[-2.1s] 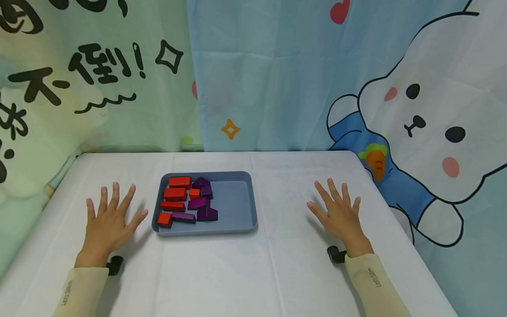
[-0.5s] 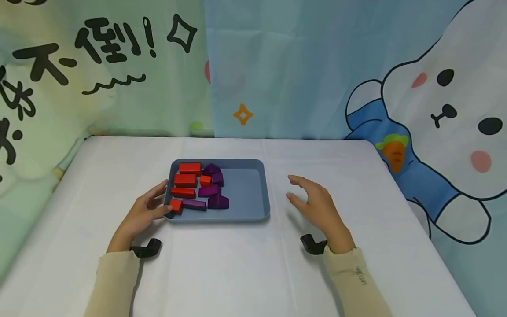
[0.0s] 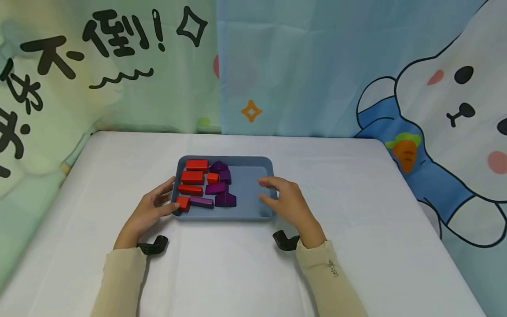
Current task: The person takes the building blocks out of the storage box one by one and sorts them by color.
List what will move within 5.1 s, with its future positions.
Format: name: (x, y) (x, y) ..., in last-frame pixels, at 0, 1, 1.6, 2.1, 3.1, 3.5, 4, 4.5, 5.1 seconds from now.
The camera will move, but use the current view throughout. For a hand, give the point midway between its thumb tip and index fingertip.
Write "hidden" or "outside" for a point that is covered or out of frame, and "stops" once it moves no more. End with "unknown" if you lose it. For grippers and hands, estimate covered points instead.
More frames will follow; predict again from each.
dark purple peaked block: (226, 200) (243, 189) (293, 170) stops
small purple faceted block: (225, 177) (225, 177) (225, 177) (225, 177) (225, 177) (225, 177) (227, 175) (268, 163) (309, 167)
right hand: (276, 186) (264, 189) (311, 171) (310, 170) (266, 165) (248, 171) (246, 174) (285, 164) (322, 166)

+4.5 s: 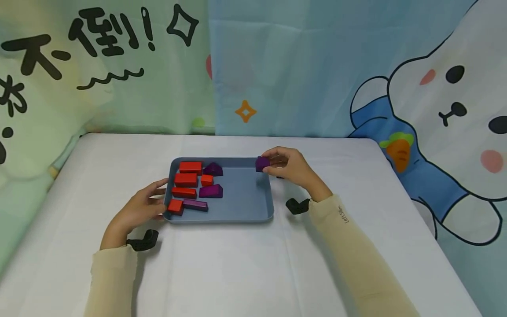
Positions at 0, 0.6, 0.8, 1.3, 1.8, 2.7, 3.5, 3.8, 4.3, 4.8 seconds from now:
small purple faceted block: (262, 164) (303, 167) (306, 170) stops
slim purple bar block: (196, 205) (196, 205) (196, 205) (196, 205) (196, 205) (196, 205) (212, 193) (256, 181) (314, 167) (328, 169)
right hand: (280, 164) (316, 166) (320, 169) (322, 169) (299, 173) (231, 194) (237, 193) (278, 179) (330, 166) (345, 168)

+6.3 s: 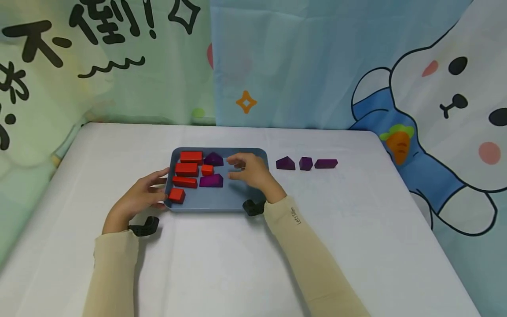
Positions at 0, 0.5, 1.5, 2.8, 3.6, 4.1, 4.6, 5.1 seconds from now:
bright purple trapezoid block: (212, 180) (211, 180) (272, 158) (348, 164) stops
right hand: (246, 167) (234, 179) (295, 158) (364, 163) (343, 144) (282, 142) (243, 157) (236, 162)

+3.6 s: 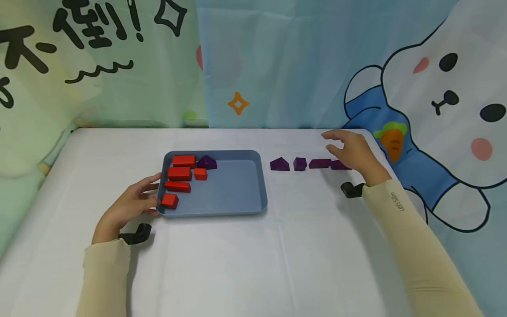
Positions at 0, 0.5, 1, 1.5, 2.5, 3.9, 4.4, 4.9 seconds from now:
dark purple wedge block: (207, 163) (207, 163) (207, 163) (205, 162) (270, 155) (364, 163) stops
right hand: (336, 143) (275, 142) (237, 159) (229, 164) (290, 154) (379, 163) (381, 156) (324, 153)

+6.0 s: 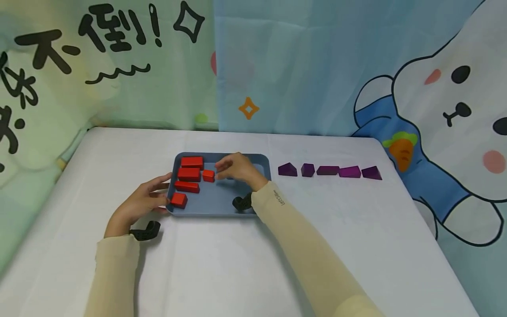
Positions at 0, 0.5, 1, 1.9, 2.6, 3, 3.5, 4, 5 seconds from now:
small red cube block: (208, 176) (212, 172) (253, 165) (291, 182) stops
red arch block: (192, 163) (192, 163) (192, 163) (192, 163) (192, 163) (192, 163) (192, 163) (192, 163) (260, 162)
right hand: (235, 171) (235, 172) (273, 166) (309, 182) (278, 158) (246, 156) (225, 161) (220, 164) (284, 161)

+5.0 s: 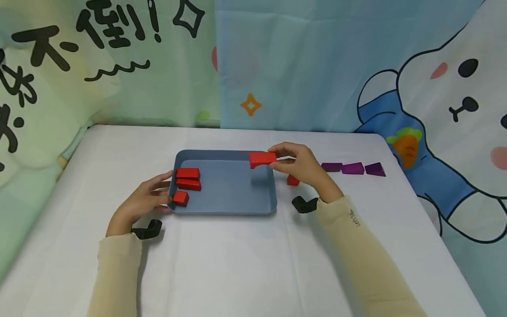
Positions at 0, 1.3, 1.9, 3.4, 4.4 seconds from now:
red arch block: (262, 159) (315, 180) (315, 180) (315, 180) hidden
slim red bar block: (189, 185) (189, 185) (189, 185) (191, 183) (287, 181)
right hand: (286, 159) (337, 176) (297, 165) (220, 181) (311, 178)

